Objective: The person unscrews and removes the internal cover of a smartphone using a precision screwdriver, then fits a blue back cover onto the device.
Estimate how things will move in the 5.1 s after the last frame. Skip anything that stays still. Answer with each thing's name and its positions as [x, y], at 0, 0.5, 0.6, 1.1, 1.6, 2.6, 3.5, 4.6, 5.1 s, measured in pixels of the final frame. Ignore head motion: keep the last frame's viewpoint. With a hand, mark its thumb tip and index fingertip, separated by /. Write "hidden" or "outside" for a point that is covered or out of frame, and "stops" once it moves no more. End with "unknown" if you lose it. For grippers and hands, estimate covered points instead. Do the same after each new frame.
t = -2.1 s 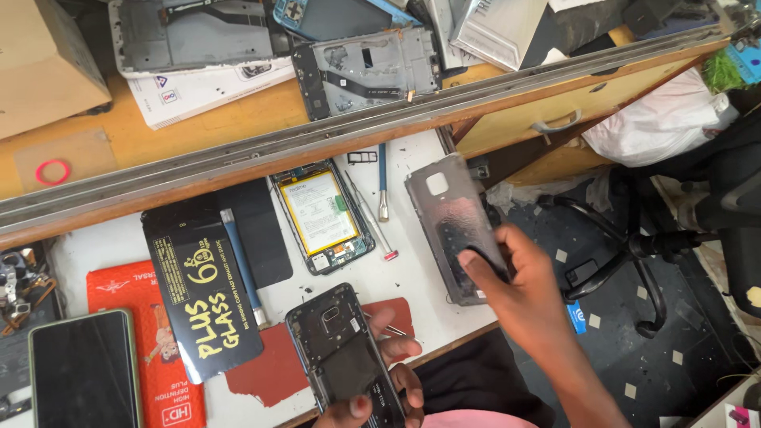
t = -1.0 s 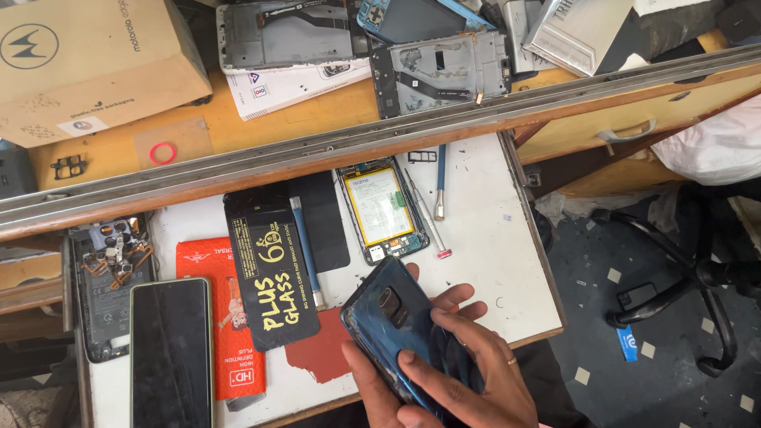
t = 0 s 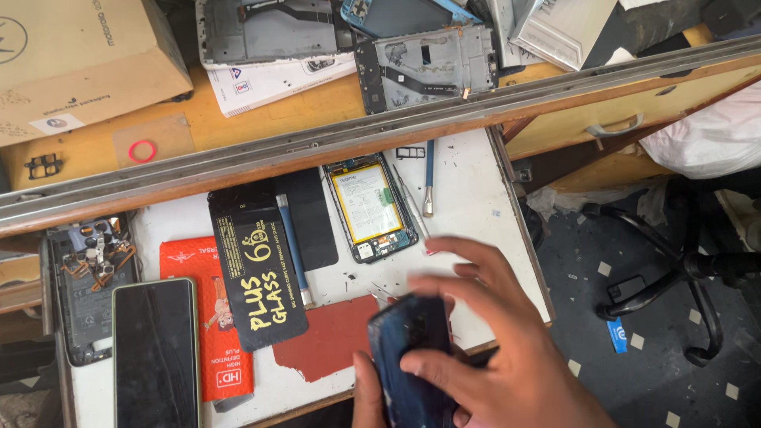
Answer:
blue phone back cover: [413, 366] [443, 376] [440, 378] [430, 389] [431, 378] [383, 365] [424, 342] [423, 369] [424, 363]
smartphone with exposed black battery: [410, 369] [440, 376] [438, 378] [430, 389] [431, 378] [391, 350] [426, 339] [429, 357] [430, 356]
left hand: [348, 353]/[429, 322] [432, 398]/[466, 344] [438, 393]/[470, 343] [448, 396]/[475, 347] [448, 405]/[476, 351] [398, 378]/[386, 313] [415, 347]/[374, 297] [435, 353]/[342, 282] [457, 354]/[367, 277]
right hand: [417, 364]/[414, 298] [426, 365]/[423, 348] [425, 367]/[417, 344] [463, 345]/[425, 345] [456, 313]/[413, 330] [463, 398]/[447, 369] [465, 403]/[471, 374] [488, 417]/[484, 390] [503, 414]/[503, 397]

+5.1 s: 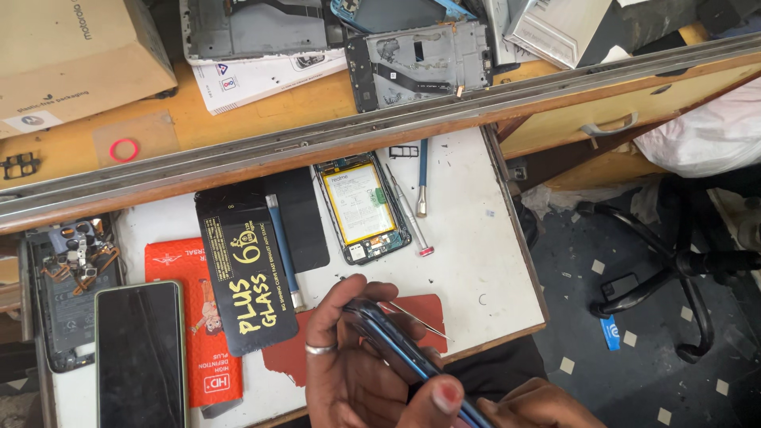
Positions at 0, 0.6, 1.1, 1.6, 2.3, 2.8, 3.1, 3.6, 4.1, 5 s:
blue phone back cover: [414, 369] [389, 373] [401, 370] [371, 355] [372, 346] [371, 354] [366, 360] [325, 373] [328, 367] [349, 380]
smartphone with exposed black battery: [420, 361] [400, 361] [411, 349] [402, 330] [451, 301] [442, 300] [427, 302] [390, 337] [396, 327] [397, 318]
silver precision screwdriver with red cap: [409, 214] [409, 214] [409, 214] [409, 214] [409, 214] [409, 214] [409, 214] [409, 214] [406, 257] [396, 374]
left hand: [448, 362]/[355, 282] [413, 387]/[354, 276] [394, 357]/[357, 271] [354, 345]/[338, 245] [320, 351]/[341, 255] [270, 322]/[343, 289] [261, 336]/[319, 301] [265, 321]/[311, 308] [257, 324]/[303, 301] [254, 348]/[319, 315]
right hand: [494, 417]/[493, 400] [459, 406]/[453, 382] [456, 393]/[444, 359] [425, 399]/[408, 345] [519, 315]/[479, 288] [502, 302]/[472, 279] [482, 303]/[455, 280] [439, 336]/[429, 314] [406, 255]/[420, 238] [434, 371]/[431, 358]

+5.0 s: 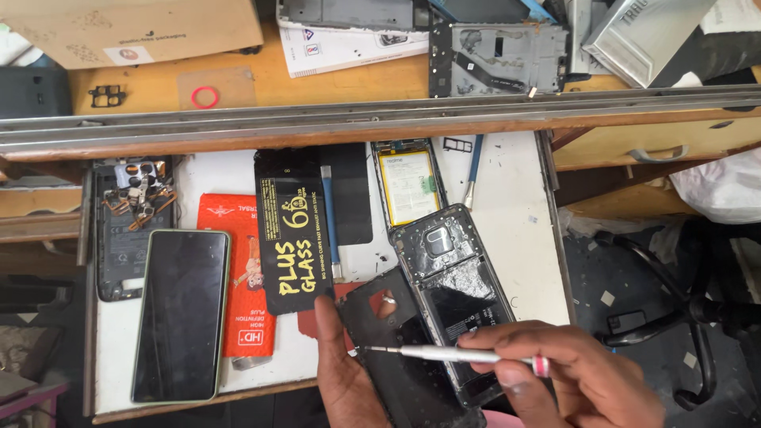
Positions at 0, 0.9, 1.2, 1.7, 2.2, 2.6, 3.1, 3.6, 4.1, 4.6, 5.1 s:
blue phone back cover: [404, 354] [413, 364] [413, 367] [391, 361] [375, 349] [377, 351] [378, 351] [379, 351] [371, 356] [364, 360] [349, 358]
smartphone with exposed black battery: [459, 303] [462, 308] [461, 308] [450, 305] [428, 292] [429, 292] [430, 292] [428, 292] [411, 286] [400, 296] [391, 300]
silver precision screwdriver with red cap: [458, 354] [453, 348] [452, 349] [532, 329] [551, 343] [551, 341] [551, 342] [557, 340] [592, 334] [574, 290] [555, 300]
left hand: [316, 306]/[380, 287] [323, 309]/[384, 293] [326, 307]/[387, 299] [302, 309]/[348, 292] [279, 301]/[337, 285] [280, 301]/[339, 285] [281, 301]/[339, 286] [281, 305]/[340, 285] [329, 308]/[336, 284] [327, 300]/[369, 258] [307, 310]/[355, 256]
right hand: [509, 355]/[503, 344] [505, 350]/[495, 338] [503, 344]/[492, 334] [594, 321]/[577, 310] [610, 330]/[595, 319] [604, 331]/[589, 318] [607, 329]/[591, 318] [607, 334]/[598, 318] [652, 327]/[653, 312] [584, 298]/[590, 282] [544, 307]/[547, 289]

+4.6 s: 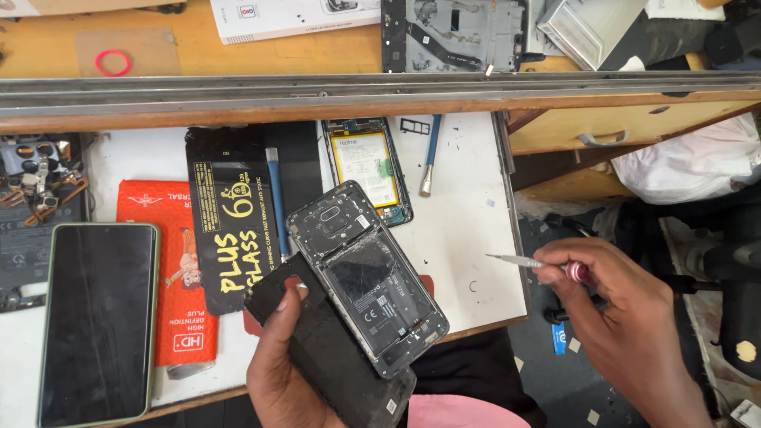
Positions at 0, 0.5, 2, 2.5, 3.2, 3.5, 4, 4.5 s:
blue phone back cover: [331, 351] [314, 350] [333, 366] [332, 361] [336, 359] [330, 358] [303, 330] [331, 330]
smartphone with exposed black battery: [367, 279] [358, 284] [346, 293] [342, 295] [350, 295] [343, 293] [349, 295] [385, 301]
silver precision screwdriver with red cap: [537, 264] [521, 275] [460, 363] [468, 373] [465, 376] [457, 365] [487, 219] [466, 215]
left hand: [286, 288]/[331, 240] [263, 301]/[317, 238] [323, 296]/[348, 232] [321, 292]/[337, 233] [326, 296]/[346, 245] [315, 289]/[354, 241] [275, 287]/[339, 231] [336, 296]/[385, 270]
right hand: [544, 271]/[550, 255] [507, 282]/[510, 265] [464, 385]/[490, 348] [454, 368]/[457, 344] [420, 376]/[431, 349] [435, 376]/[443, 351] [474, 224]/[484, 184] [419, 290]/[416, 257]

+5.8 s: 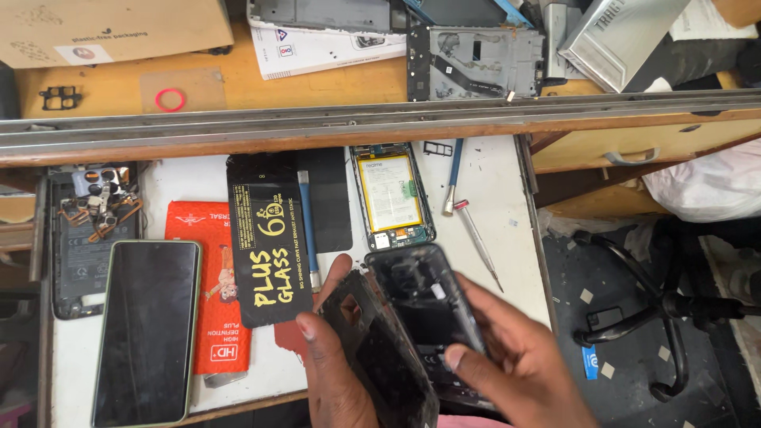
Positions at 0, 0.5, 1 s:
blue phone back cover: [378, 354] [363, 347] [360, 369]
smartphone with exposed black battery: [430, 327] [375, 340] [378, 350]
left hand: [296, 315]/[343, 273] [294, 322]/[329, 271] [294, 341]/[339, 273]
right hand: [449, 353]/[449, 282] [390, 389]/[379, 324] [381, 397]/[365, 337]

